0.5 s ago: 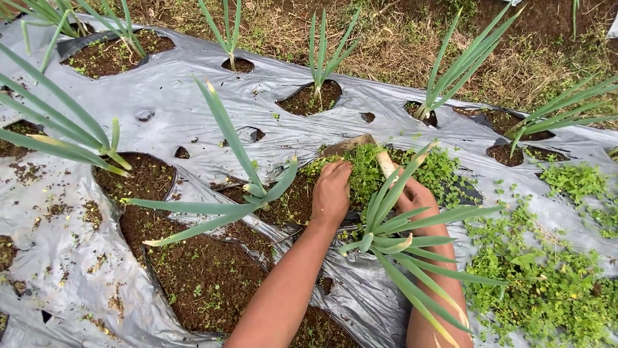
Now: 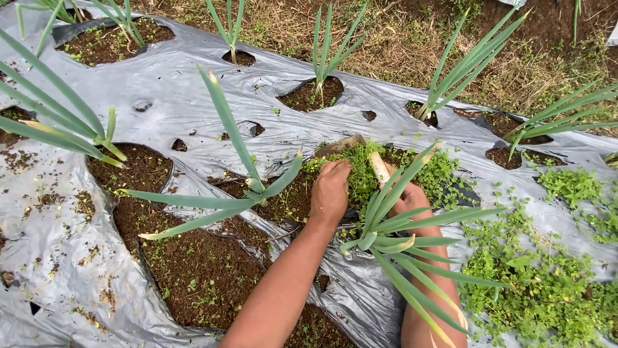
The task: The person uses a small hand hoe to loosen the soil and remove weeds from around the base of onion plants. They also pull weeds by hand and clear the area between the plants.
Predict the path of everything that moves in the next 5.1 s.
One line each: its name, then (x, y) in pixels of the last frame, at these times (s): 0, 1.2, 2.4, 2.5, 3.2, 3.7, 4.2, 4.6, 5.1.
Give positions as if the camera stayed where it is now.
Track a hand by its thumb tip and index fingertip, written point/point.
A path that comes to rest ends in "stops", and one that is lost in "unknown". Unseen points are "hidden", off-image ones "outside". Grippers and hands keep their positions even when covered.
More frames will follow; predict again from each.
small hand hoe with white handle: (376, 159) (368, 166) (382, 171) (392, 157) (374, 173) (373, 175) (379, 174) (376, 178) (378, 179)
right hand: (383, 187)/(380, 192) (381, 195)/(379, 202) (390, 195)/(387, 195) (394, 188)/(390, 185) (382, 197)/(378, 179) (384, 198)/(378, 187) (387, 196)/(384, 183) (389, 198)/(384, 185) (391, 203)/(388, 190)

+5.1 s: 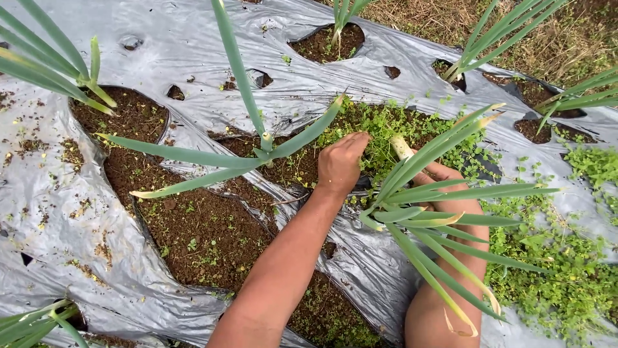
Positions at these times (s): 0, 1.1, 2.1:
small hand hoe with white handle: (399, 145) (456, 139) (439, 144)
left hand: (364, 142)/(371, 139) (372, 143)/(385, 137) (365, 135)/(383, 138)
right hand: (412, 173)/(408, 158) (453, 166)/(460, 150) (442, 173)/(437, 150)

